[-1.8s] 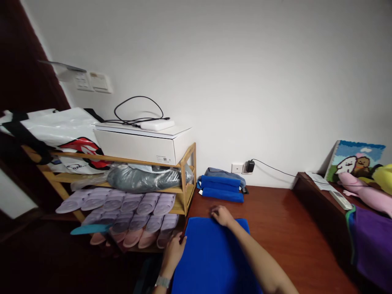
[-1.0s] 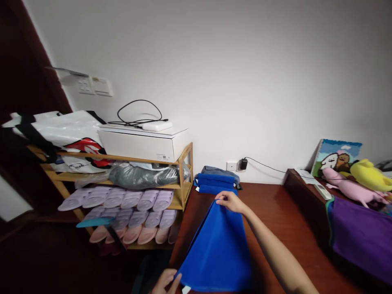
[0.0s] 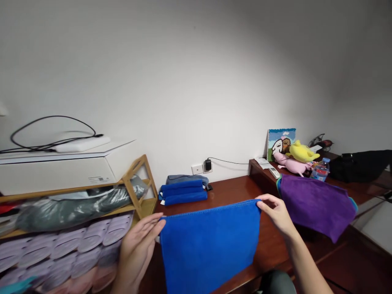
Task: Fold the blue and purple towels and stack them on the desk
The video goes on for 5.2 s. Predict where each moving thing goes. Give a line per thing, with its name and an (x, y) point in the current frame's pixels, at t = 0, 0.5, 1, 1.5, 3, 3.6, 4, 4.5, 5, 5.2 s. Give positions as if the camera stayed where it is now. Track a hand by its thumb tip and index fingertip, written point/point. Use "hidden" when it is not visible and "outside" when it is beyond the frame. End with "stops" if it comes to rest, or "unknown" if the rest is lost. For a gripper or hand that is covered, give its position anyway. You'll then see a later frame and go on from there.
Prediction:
blue towel: (210, 247) (218, 250) (218, 242) (217, 238) (216, 242) stops
left hand: (164, 222)/(160, 214) (192, 215)/(191, 217) (191, 213)/(193, 213) (200, 214)/(202, 210) (213, 237)/(214, 225) (215, 255)/(215, 240) (200, 266)/(199, 249) (207, 266)/(202, 249) (214, 258)/(212, 242) (202, 263)/(197, 248)
right hand: (255, 202)/(253, 201) (232, 205)/(231, 206) (230, 202)/(230, 202) (224, 205)/(222, 201) (216, 230)/(215, 219) (221, 245)/(220, 231) (236, 242)/(237, 229) (235, 255)/(234, 239) (218, 249)/(217, 236) (233, 248)/(233, 234)

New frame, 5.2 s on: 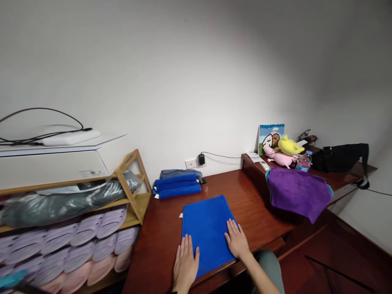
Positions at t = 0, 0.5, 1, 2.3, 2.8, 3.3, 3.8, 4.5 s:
left hand: (196, 249)/(190, 236) (203, 222)/(202, 213) (200, 217)/(199, 207) (195, 213)/(193, 205) (195, 214)/(193, 205) (194, 213)/(193, 205) (199, 225)/(197, 215) (197, 248)/(194, 235)
right hand: (224, 234)/(225, 222) (207, 216)/(207, 208) (213, 206)/(215, 199) (220, 201)/(222, 195) (203, 207)/(205, 199) (217, 202)/(218, 195) (217, 214)/(218, 205) (218, 233)/(218, 221)

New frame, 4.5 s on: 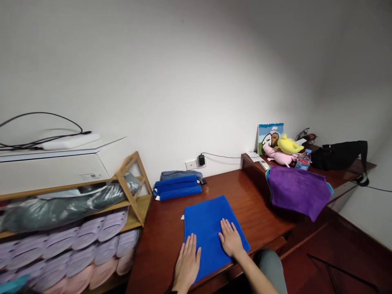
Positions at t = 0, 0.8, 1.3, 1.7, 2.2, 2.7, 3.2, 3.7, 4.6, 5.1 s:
left hand: (199, 249)/(196, 236) (197, 262)/(194, 244) (199, 243)/(198, 231) (200, 221)/(199, 212) (193, 219)/(191, 211) (193, 216)/(191, 208) (193, 248)/(192, 235) (204, 232)/(203, 220) (191, 216)/(189, 208) (192, 219)/(191, 210)
right hand: (220, 233)/(220, 222) (234, 236)/(235, 224) (219, 228)/(220, 217) (214, 212)/(214, 204) (222, 205)/(223, 198) (220, 204)/(222, 197) (225, 229)/(226, 219) (211, 224)/(211, 214) (220, 204)/(221, 197) (220, 207)/(221, 200)

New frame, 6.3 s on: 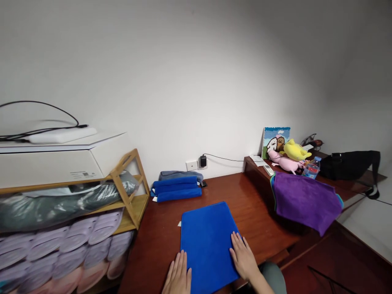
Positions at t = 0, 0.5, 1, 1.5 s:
left hand: (188, 267)/(186, 249) (199, 239)/(195, 228) (179, 222)/(175, 221) (185, 214)/(185, 215)
right hand: (229, 246)/(228, 232) (219, 228)/(220, 217) (232, 211)/(230, 207) unknown

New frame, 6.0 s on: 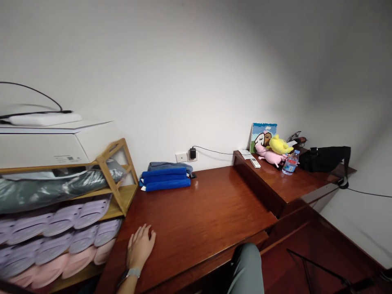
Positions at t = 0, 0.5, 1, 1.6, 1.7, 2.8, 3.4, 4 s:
bundle of rolled blue towels: hidden hidden (282, 264) (171, 177) (168, 175) (165, 184) stops
long blue towel: hidden hidden hidden hidden hidden hidden (161, 192) (167, 215)
left hand: (151, 232)/(150, 225) (150, 231)/(149, 225) (151, 232)/(150, 225) (144, 240)/(148, 229) (144, 241)/(148, 229) (143, 243)/(148, 230) stops

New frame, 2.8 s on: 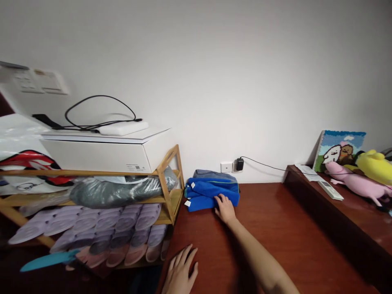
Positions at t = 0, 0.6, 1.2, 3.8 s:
long blue towel: hidden (208, 202) (217, 237) (249, 293)
left hand: (192, 264)/(197, 248) (192, 265)/(197, 249) (192, 264)/(196, 248) (177, 285)/(180, 269)
right hand: (217, 209)/(214, 198) (211, 210)/(206, 199) (214, 219)/(212, 226) (303, 259)/(300, 255)

